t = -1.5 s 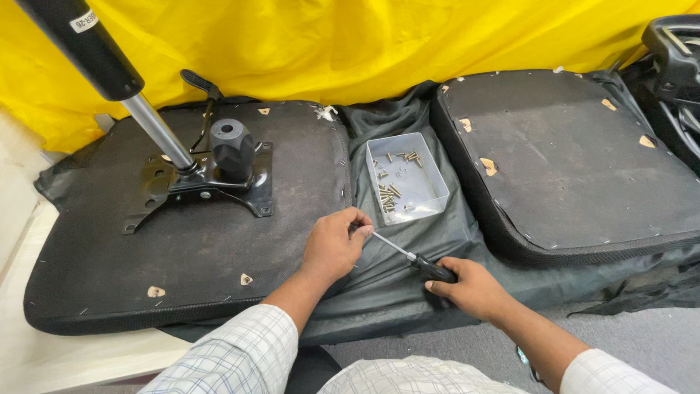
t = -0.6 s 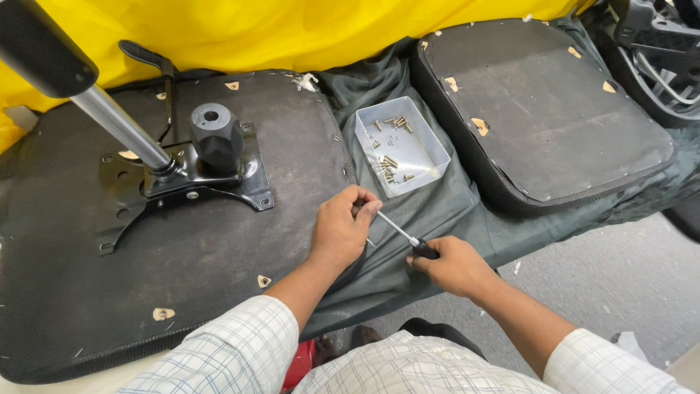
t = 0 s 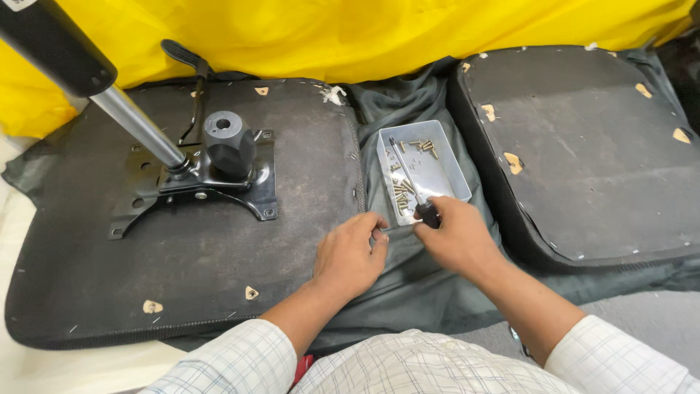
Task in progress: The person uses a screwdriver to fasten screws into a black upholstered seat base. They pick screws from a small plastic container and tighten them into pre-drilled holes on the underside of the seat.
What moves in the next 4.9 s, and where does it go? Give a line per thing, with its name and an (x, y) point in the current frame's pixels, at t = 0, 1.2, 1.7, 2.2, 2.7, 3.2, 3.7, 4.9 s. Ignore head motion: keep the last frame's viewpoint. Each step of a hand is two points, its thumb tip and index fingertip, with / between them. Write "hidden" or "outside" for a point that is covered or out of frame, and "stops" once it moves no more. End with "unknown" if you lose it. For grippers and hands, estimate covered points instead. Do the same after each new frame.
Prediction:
black-handled screwdriver: (422, 205) (437, 175) (462, 186) (483, 209) (464, 216) (437, 230) (362, 262) (380, 289)
small brass screw: hidden hidden hidden hidden (403, 190) (348, 205) (268, 259) (332, 277)
left hand: (384, 238)/(381, 227) (401, 203)/(398, 204) (401, 207)/(397, 204) (399, 209)/(396, 203) (400, 192)/(400, 189) (352, 206)/(349, 202) (269, 260)/(267, 249) (333, 275)/(329, 268)
right hand: (417, 225)/(421, 214) (435, 190)/(421, 175) (454, 196)/(440, 178) (474, 221)/(460, 203) (461, 240)/(453, 215) (432, 264)/(427, 225) (363, 266)/(377, 243) (398, 276)/(409, 261)

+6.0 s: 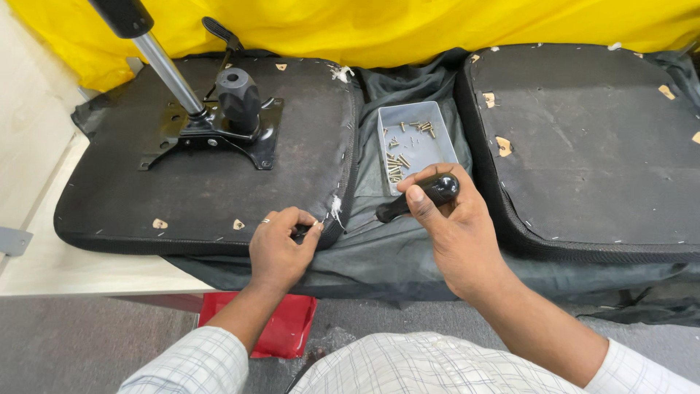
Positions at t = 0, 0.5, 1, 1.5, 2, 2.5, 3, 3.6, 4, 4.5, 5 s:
black-handled screwdriver: (396, 208) (423, 211) (430, 210) (387, 202) (351, 210) (345, 216) (342, 221) (337, 215) (336, 213) stops
small brass screw: (319, 224) (313, 225) (311, 227) (315, 225) (329, 234) stops
left hand: (320, 227)/(309, 225) (313, 225)/(304, 225) (313, 229)/(305, 228) (312, 227)/(306, 225) (328, 237)/(324, 232) (330, 237)/(327, 233) stops
right hand: (413, 192)/(413, 184) (439, 193)/(436, 189) (446, 196)/(443, 189) (394, 198)/(404, 177) (355, 202)/(374, 175) (351, 211)/(373, 182) (345, 222)/(368, 185) (340, 219)/(364, 177) (342, 214)/(366, 167) (341, 218)/(361, 169) (336, 217)/(355, 167)

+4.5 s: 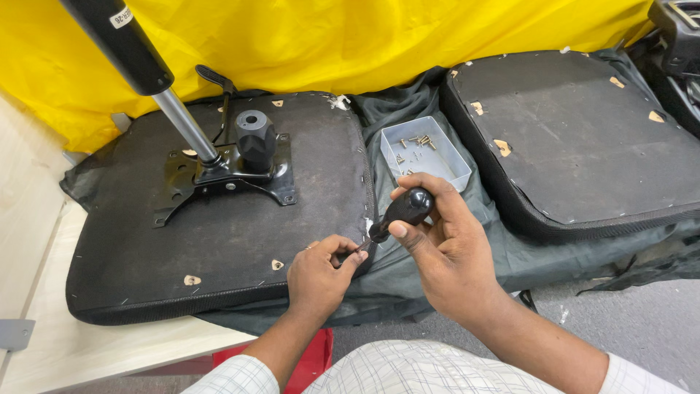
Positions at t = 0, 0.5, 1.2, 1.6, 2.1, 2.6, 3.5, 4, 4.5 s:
black-handled screwdriver: (385, 227) (381, 227) (371, 220) (364, 217) (365, 216) (362, 216) (358, 220) (360, 218) (357, 213)
right hand: (392, 231)/(402, 183) (388, 231)/(396, 182) (375, 228)/(378, 182) (380, 206)/(370, 176) (366, 211)/(365, 179) (365, 213)/(367, 184) (360, 207)/(368, 193) (368, 197)/(372, 191) (375, 190)/(371, 181)

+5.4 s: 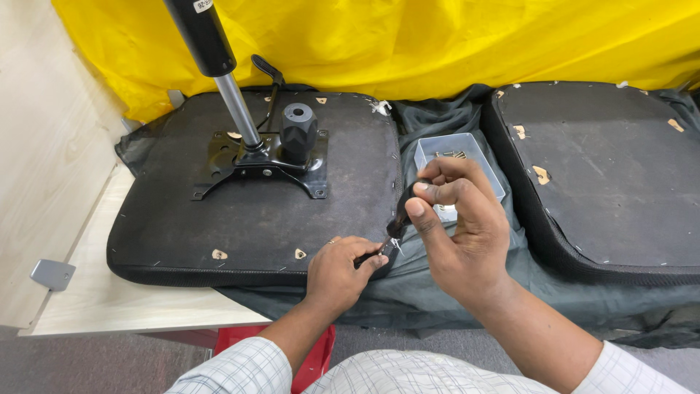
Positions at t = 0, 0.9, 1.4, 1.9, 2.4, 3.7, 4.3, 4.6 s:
left hand: (385, 258)/(380, 249) (382, 256)/(379, 254) (383, 259)/(381, 254) (383, 262)/(377, 251) (383, 263)/(381, 246) (384, 270)/(379, 249) (383, 270)/(378, 248) (381, 275)/(377, 251)
right hand: (408, 203)/(417, 197) (412, 217)/(396, 192) (410, 220)/(409, 201) (391, 237)/(390, 216) (394, 233)/(408, 204) (393, 212)/(400, 183) (405, 210)/(410, 196) (394, 205)/(418, 194)

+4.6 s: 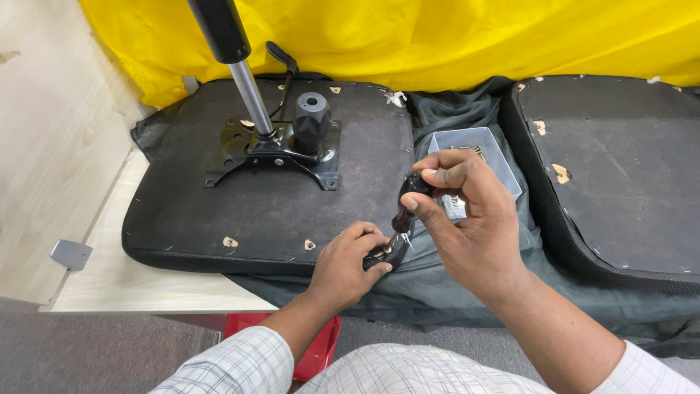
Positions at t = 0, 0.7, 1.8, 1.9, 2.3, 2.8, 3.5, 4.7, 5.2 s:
small brass screw: (386, 251) (386, 251) (395, 239) (395, 241) (394, 242) (391, 245) (391, 243) hidden hidden
left hand: (390, 270)/(386, 246) (390, 266)/(389, 246) (401, 244)/(401, 239) (401, 248)/(399, 241) (397, 249)/(395, 246) (404, 250)/(393, 246) (395, 247)/(400, 244) (426, 229)/(409, 212) (420, 242)/(406, 200)
right hand: (406, 200)/(432, 189) (413, 196)/(438, 179) (429, 188)/(441, 178) (426, 189)/(437, 178) (417, 194)/(441, 177) (415, 198)/(434, 171) (430, 201)/(423, 173) (417, 201)/(428, 188) (402, 203)/(432, 190)

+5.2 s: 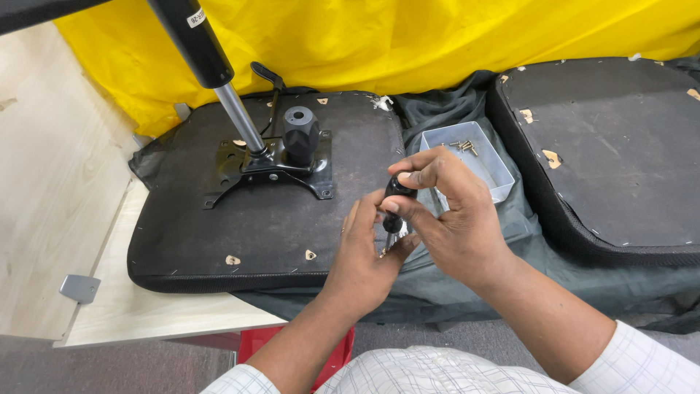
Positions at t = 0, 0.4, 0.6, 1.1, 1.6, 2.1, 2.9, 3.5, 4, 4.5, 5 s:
left hand: (412, 239)/(395, 200) (398, 234)/(399, 209) (411, 234)/(398, 199) (394, 227)/(389, 191) (388, 226)/(393, 201) (403, 233)/(399, 210) (398, 232)/(398, 201) (395, 220)/(393, 196) (399, 222)/(397, 206) (403, 223)/(397, 213) (411, 231)/(398, 204)
right hand: (389, 202)/(415, 187) (406, 199)/(406, 187) (395, 195)/(403, 189) (401, 199)/(388, 188) (396, 205)/(397, 182) (393, 216)/(407, 183) (404, 207)/(415, 177) (406, 195)/(405, 174) (399, 196)/(403, 174) (390, 202)/(409, 186) (389, 199)/(409, 184)

